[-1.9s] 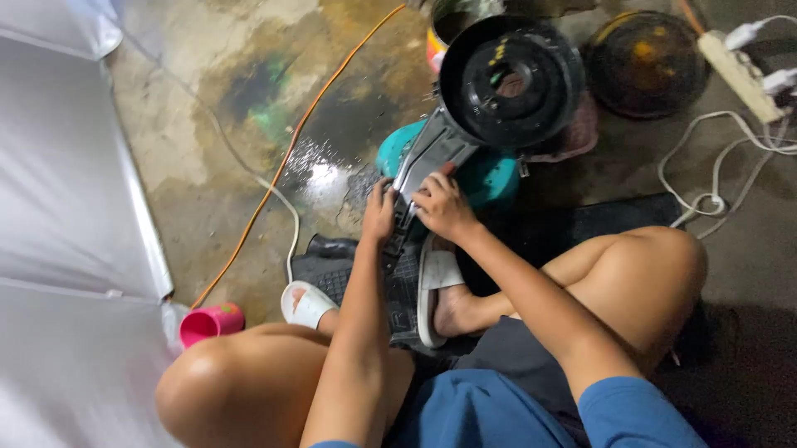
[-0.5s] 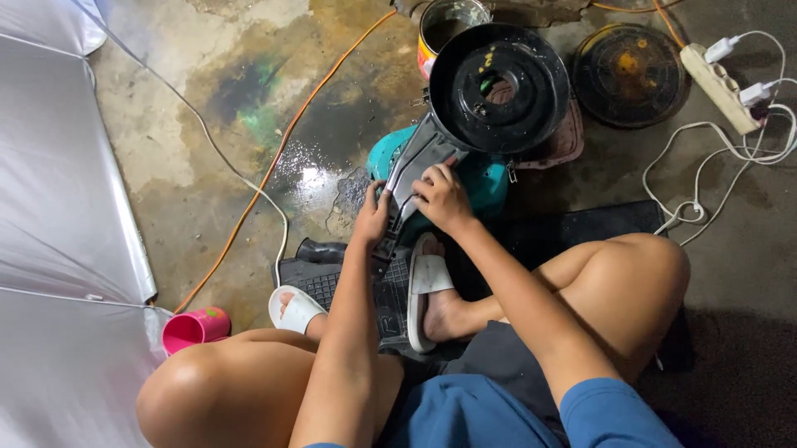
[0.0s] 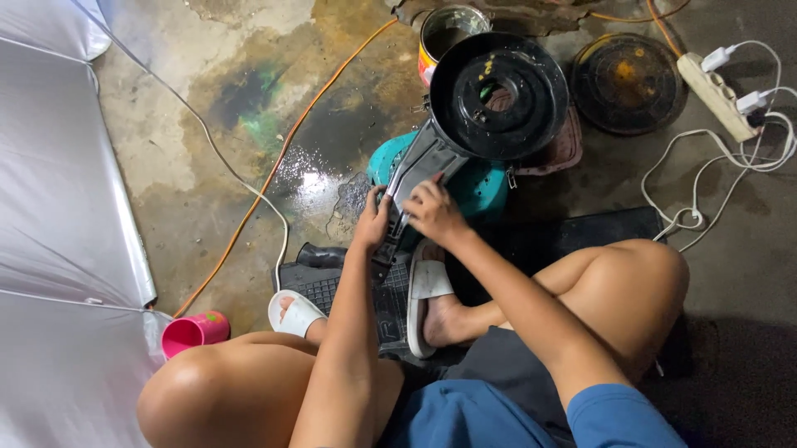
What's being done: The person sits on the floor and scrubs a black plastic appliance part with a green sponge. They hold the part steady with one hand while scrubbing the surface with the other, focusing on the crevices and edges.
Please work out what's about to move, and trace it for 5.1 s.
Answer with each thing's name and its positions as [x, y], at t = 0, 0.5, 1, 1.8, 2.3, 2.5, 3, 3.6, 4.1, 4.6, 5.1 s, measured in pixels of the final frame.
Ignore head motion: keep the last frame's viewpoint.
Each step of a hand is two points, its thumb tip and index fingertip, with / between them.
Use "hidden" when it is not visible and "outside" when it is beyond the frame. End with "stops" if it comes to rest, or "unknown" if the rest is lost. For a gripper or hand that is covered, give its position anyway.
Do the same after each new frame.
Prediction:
black round housing with long snout: [474, 124] [476, 122] [476, 124] [479, 124] [477, 124] [477, 123] [472, 124] [469, 127] [466, 124] [451, 81] [478, 88]
small reddish-brown scrubbing pad: [436, 179] [451, 167] [450, 170] [438, 180] [454, 166] [435, 179] [451, 166] [452, 160] [433, 170] [435, 142] [452, 141]
left hand: [389, 196]/[388, 188] [392, 195]/[390, 187] [395, 196]/[391, 188] [396, 195]/[393, 188] [395, 195]/[392, 188] [393, 194]/[391, 188] [392, 193]/[388, 185] [391, 191]/[387, 182] [384, 192]/[380, 183] [389, 181]/[385, 172] [395, 180]/[392, 172]
right hand: [410, 215]/[410, 209] [420, 202]/[420, 197] [420, 204]/[421, 199] [413, 219]/[414, 213] [423, 202]/[425, 197] [412, 219]/[411, 213] [419, 203]/[418, 200] [420, 194]/[421, 191] [406, 209]/[404, 204] [416, 188]/[418, 184] [426, 185]/[428, 182]

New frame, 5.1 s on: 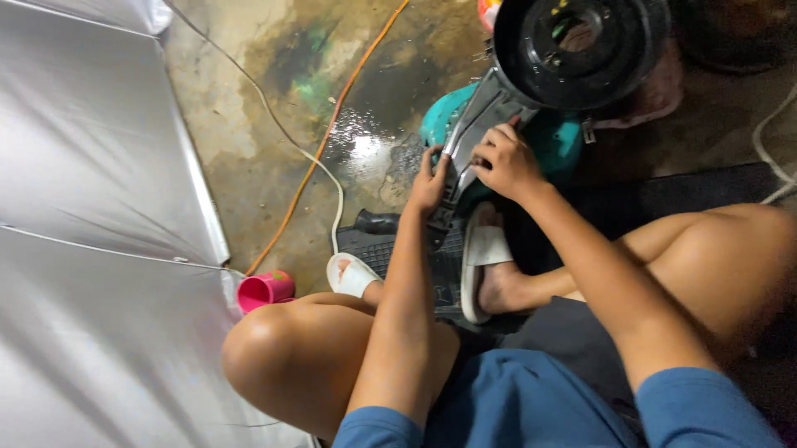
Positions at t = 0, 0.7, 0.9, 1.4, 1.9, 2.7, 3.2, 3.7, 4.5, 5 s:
black round housing with long snout: [548, 68] [557, 100] [554, 105] [552, 103] stops
small reddish-brown scrubbing pad: [512, 122] [513, 148] [515, 147] [492, 161] [508, 151] [495, 158] [500, 157] [500, 154] [490, 162] [500, 152]
left hand: [446, 156]/[443, 148] [458, 167]/[453, 161] [455, 169]/[451, 162] [453, 168]/[448, 160] stops
right hand: [476, 165]/[480, 162] [479, 181]/[482, 177] [478, 182]/[482, 177] [460, 199]/[461, 191] [471, 187]/[472, 181] [461, 194]/[461, 185] [462, 190]/[464, 184] [463, 187]/[465, 181] [455, 198]/[458, 192] [462, 189]/[466, 182]

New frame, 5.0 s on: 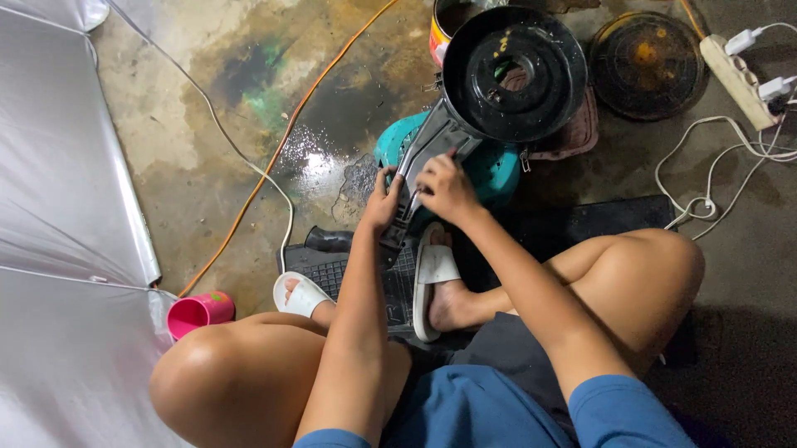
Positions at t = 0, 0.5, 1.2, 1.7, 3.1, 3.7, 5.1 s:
small reddish-brown scrubbing pad: [451, 154] [435, 173] [435, 169] [454, 153] [432, 171] [443, 164] [434, 171]
right hand: [419, 194]/[422, 187] [408, 215]/[408, 209] [408, 212]/[407, 204] [420, 192]/[425, 186] [407, 214]/[408, 207] [415, 204]/[416, 196] [408, 212]/[407, 206]

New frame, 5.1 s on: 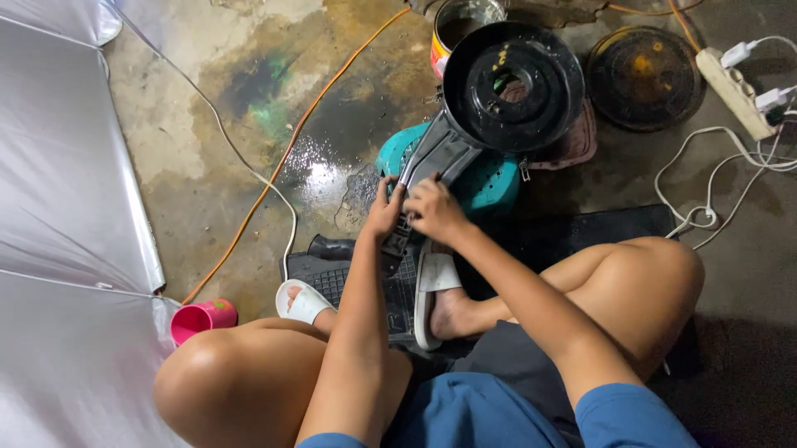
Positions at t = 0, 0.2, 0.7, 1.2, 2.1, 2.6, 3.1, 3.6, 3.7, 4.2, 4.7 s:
small reddish-brown scrubbing pad: [435, 178] [442, 172] [446, 169] [438, 175] [502, 150] [443, 168] [425, 184] [430, 188] [428, 194] [443, 183] [442, 182]
right hand: [409, 218]/[408, 212] [412, 209]/[414, 204] [418, 206]/[418, 199] [409, 213]/[409, 208] [463, 179]/[461, 177] [418, 215]/[420, 208] [415, 230]/[409, 222] [408, 227]/[409, 224] [409, 236]/[408, 230] [421, 219]/[415, 214] [422, 216]/[417, 213]

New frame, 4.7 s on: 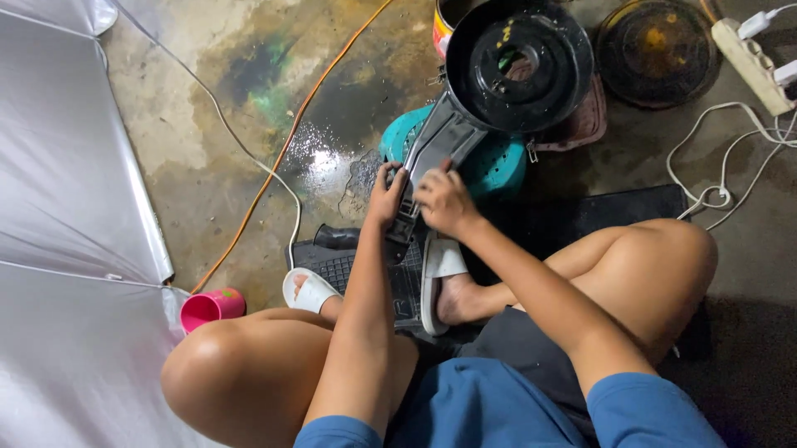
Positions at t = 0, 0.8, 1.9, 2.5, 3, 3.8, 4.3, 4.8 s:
small reddish-brown scrubbing pad: [445, 167] [437, 181] [439, 169] [432, 174] [444, 165] [448, 167] [438, 179] [441, 169]
right hand: [424, 202]/[420, 200] [417, 221]/[416, 216] [416, 208]/[415, 203] [419, 215]/[410, 210] [424, 203]/[419, 201] [426, 208]/[421, 199] [417, 221]/[413, 214] [417, 208]/[415, 200]

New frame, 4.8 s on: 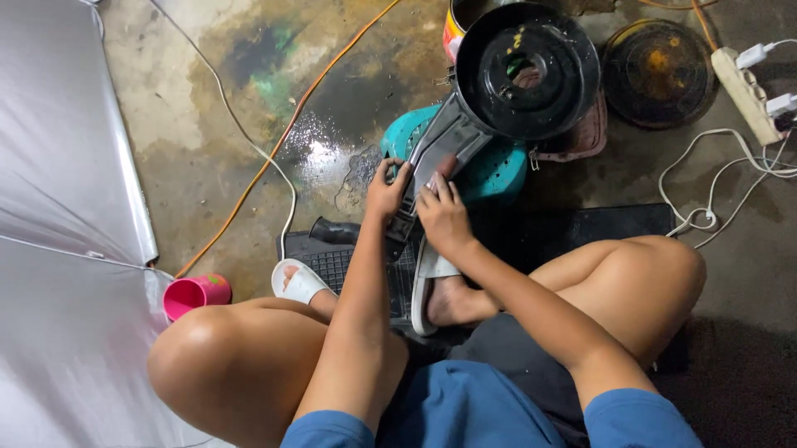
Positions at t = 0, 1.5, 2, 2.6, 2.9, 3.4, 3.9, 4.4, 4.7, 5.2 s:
small reddish-brown scrubbing pad: [446, 168] [442, 168] [443, 166] [450, 163] [453, 161] [465, 141] [437, 171] [447, 154] [444, 157] [433, 172]
right hand: [419, 204]/[417, 196] [420, 203]/[419, 199] [417, 205]/[418, 202] [421, 201]/[420, 195] [426, 197]/[425, 194] [446, 178]/[436, 174] [425, 205]/[414, 209] [434, 191]/[426, 192] [430, 196]/[423, 196] [424, 212]/[413, 208]

